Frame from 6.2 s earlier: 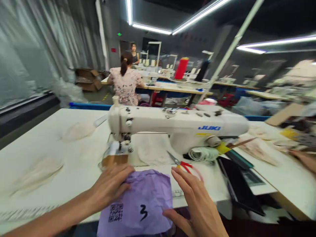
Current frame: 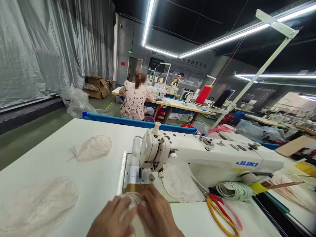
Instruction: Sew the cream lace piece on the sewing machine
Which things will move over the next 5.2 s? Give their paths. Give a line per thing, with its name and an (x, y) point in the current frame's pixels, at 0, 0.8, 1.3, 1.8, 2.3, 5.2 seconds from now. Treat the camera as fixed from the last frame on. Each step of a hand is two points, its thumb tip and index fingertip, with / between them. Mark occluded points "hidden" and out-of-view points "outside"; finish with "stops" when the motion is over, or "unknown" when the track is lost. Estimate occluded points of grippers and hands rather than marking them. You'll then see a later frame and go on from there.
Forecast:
cream lace piece: (134, 214) (146, 233) outside (141, 229) (133, 205) (146, 197)
left hand: (127, 211)/(134, 198) (139, 231)/(150, 216) outside/(156, 229) (146, 203)/(141, 209) (136, 180)/(136, 186) (141, 204)/(143, 206)
right hand: (142, 201)/(143, 202) (158, 221)/(156, 212) outside (160, 214)/(158, 212) (138, 211)/(144, 200) (147, 208)/(149, 210)

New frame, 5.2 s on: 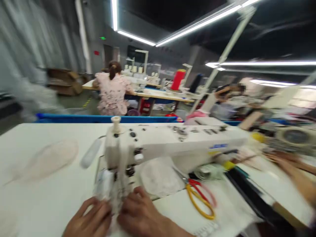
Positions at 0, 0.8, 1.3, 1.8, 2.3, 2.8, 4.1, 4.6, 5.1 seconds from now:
cream lace piece: (115, 209) (109, 208) (109, 206) (110, 205) (109, 198) (110, 190) (110, 187) (110, 186) (104, 221)
left hand: (103, 224)/(113, 220) (104, 218)/(112, 214) (98, 222)/(111, 220) (100, 221)/(112, 218) (118, 209)/(117, 199) (114, 192)/(116, 186) unknown
right hand: (115, 222)/(121, 221) (119, 218)/(119, 227) (117, 219)/(119, 227) (117, 220)/(119, 227) (118, 210)/(119, 215) (110, 210)/(117, 179) (121, 190)/(117, 190) (119, 192)/(118, 187) (106, 224)/(112, 197)

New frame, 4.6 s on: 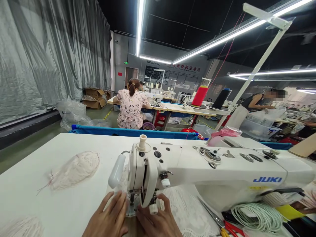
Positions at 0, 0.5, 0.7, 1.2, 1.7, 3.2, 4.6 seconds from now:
cream lace piece: (129, 209) outside outside hidden hidden hidden hidden
right hand: (139, 220)/(137, 213) outside/(130, 224) outside unknown

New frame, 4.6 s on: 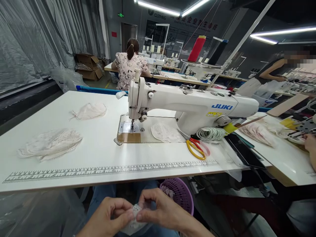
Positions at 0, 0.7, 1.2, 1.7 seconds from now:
cream lace piece: (134, 220) (136, 214) (137, 209) (115, 169)
left hand: (138, 212)/(137, 218) (139, 204)/(137, 215) (138, 203)/(135, 211) (114, 155)/(112, 161)
right hand: (136, 221)/(141, 214) (140, 212)/(145, 205) (137, 206)/(143, 201) (119, 166)/(124, 166)

